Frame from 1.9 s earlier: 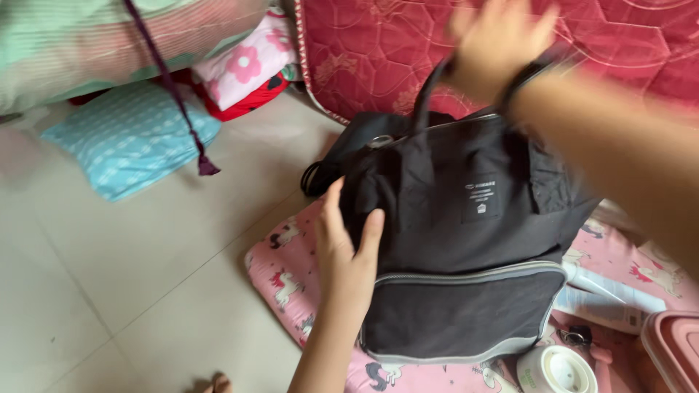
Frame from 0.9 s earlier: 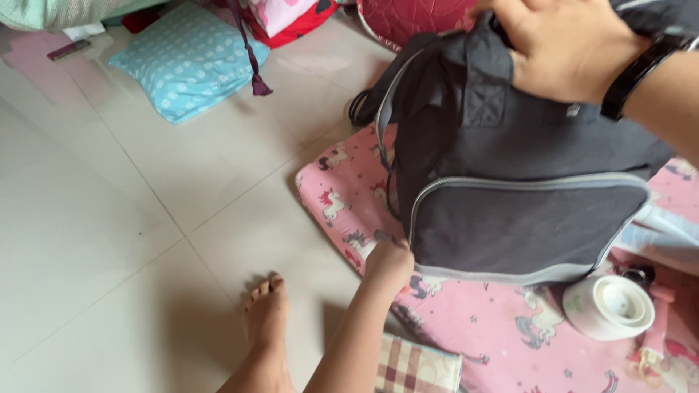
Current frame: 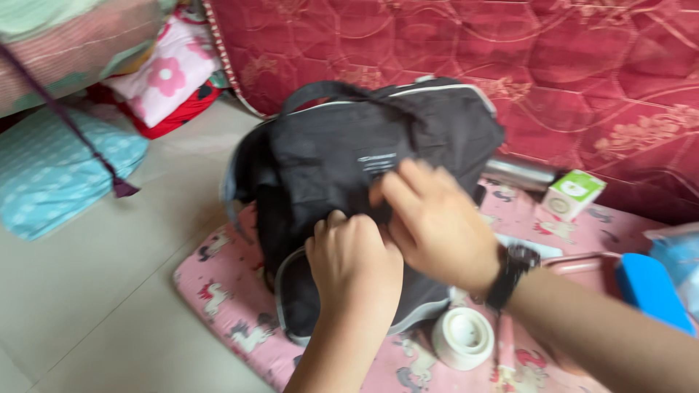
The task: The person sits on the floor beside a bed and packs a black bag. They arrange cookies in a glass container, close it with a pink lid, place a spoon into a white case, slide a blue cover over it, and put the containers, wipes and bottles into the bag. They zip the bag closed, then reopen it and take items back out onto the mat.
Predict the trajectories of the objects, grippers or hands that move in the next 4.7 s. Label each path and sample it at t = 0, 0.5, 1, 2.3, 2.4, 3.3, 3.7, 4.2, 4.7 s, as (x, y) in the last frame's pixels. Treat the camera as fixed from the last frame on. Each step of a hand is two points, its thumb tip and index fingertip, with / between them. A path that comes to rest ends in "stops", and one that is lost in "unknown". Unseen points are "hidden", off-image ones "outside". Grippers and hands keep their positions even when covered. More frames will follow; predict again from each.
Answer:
black backpack: (355, 202) (361, 209) (364, 210) (352, 214) (349, 213) (369, 209) (375, 211) stops
white cutlery case with blue cover: (653, 295) (653, 295) (653, 295) (689, 365) (681, 357) (534, 235) (348, 320) (365, 324) (402, 317)
left hand: (376, 226)/(368, 240) (449, 232)/(433, 236) (416, 290)/(410, 270) (464, 335)/(446, 321) (466, 331)/(448, 315) (336, 373)/(344, 362) (340, 377)/(345, 377) (365, 374)/(361, 365) (372, 371)/(367, 372)
right hand: (395, 219)/(380, 195) (438, 245)/(437, 232) (467, 244)/(468, 247) (592, 276)/(615, 241) (594, 296)/(637, 250) (492, 233)/(493, 188) (363, 328)/(341, 313) (362, 338)/(345, 315) (374, 334)/(366, 320)

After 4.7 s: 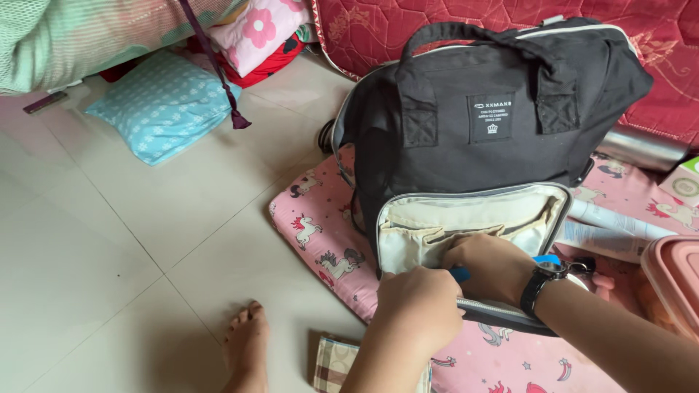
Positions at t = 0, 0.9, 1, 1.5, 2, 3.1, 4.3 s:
black backpack: (481, 164) (439, 161) (431, 157) (425, 151) (442, 162) (488, 156) (480, 162)
white cutlery case with blue cover: (486, 272) (523, 269) stops
white tube with blue and yellow print: (600, 241) (600, 241) (600, 241) (584, 237) (638, 191) (437, 220) (481, 260)
left hand: (455, 311)/(448, 312) (483, 279)/(503, 273) (478, 275)/(498, 270) (465, 264)/(477, 257) (475, 278)/(469, 248) (438, 286)/(425, 266) (448, 279)/(450, 256)
right hand: (453, 283)/(445, 270) (604, 226)/(598, 212) (597, 248)/(595, 228) (568, 268)/(568, 223) (612, 189)/(628, 193) (451, 240)/(456, 222) (458, 252)/(437, 240)

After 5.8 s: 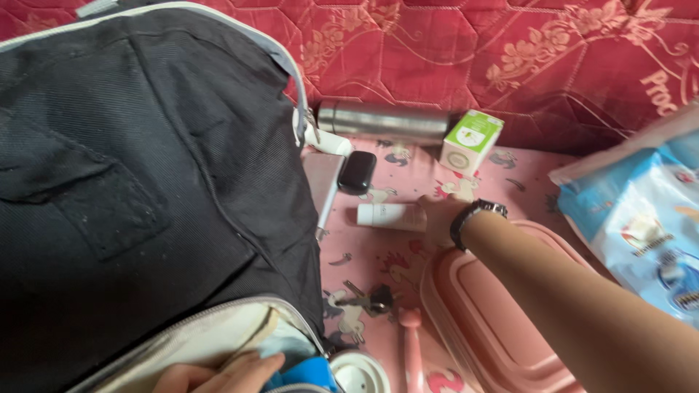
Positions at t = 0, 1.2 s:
black backpack: (153, 207) (119, 277)
white and pale blue tube: (404, 216) (372, 164)
left hand: (258, 384)/(267, 358) outside/(282, 343)
right hand: (424, 251)/(422, 202) (390, 207)/(374, 176)

